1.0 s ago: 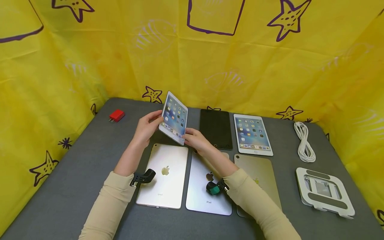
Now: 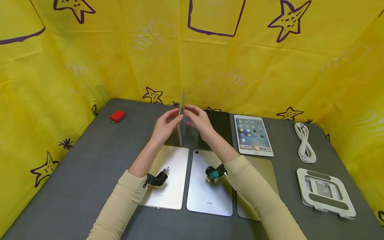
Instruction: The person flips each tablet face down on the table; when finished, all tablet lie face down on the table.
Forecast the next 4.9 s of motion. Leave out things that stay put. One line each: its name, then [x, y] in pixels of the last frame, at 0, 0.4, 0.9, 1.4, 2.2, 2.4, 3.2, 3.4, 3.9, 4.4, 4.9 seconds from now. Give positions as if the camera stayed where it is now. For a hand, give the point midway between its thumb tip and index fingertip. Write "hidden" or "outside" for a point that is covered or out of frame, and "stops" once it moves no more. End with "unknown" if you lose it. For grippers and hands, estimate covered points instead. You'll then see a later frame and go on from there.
gold tablet with white front: [182, 117] [181, 117] [184, 118] [191, 119] [190, 123] [187, 124] [178, 125] stops
left hand: [178, 112] [179, 113] [178, 118] [180, 128] [175, 129] [172, 128] [163, 126] [164, 126] [188, 123] [197, 129] [197, 127]
right hand: [182, 108] [178, 104] [181, 105] [195, 108] [202, 121] [199, 124] [191, 129] [191, 130] [216, 123] [230, 132] [230, 134]

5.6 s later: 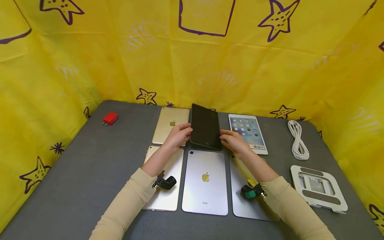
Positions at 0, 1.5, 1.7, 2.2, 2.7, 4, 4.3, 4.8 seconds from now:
left hand: [189, 127] [201, 119] [203, 119] [205, 119] [202, 126] [197, 136] [197, 138] [197, 139]
right hand: [219, 134] [205, 125] [208, 114] [204, 110] [209, 111] [224, 130] [223, 133] [222, 135]

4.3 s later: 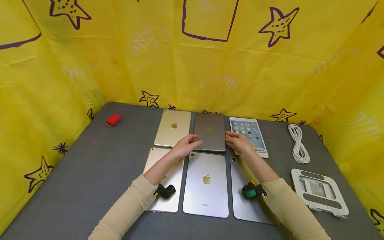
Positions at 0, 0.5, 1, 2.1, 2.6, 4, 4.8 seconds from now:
gold tablet with white front: [248, 137] [248, 137] [248, 137] [249, 136] [247, 135] [238, 126] [241, 125]
left hand: [199, 140] [199, 141] [203, 143] [235, 147] [238, 148] [238, 127] [243, 130]
right hand: [224, 136] [223, 137] [226, 137] [264, 145] [262, 145] [238, 138] [242, 115]

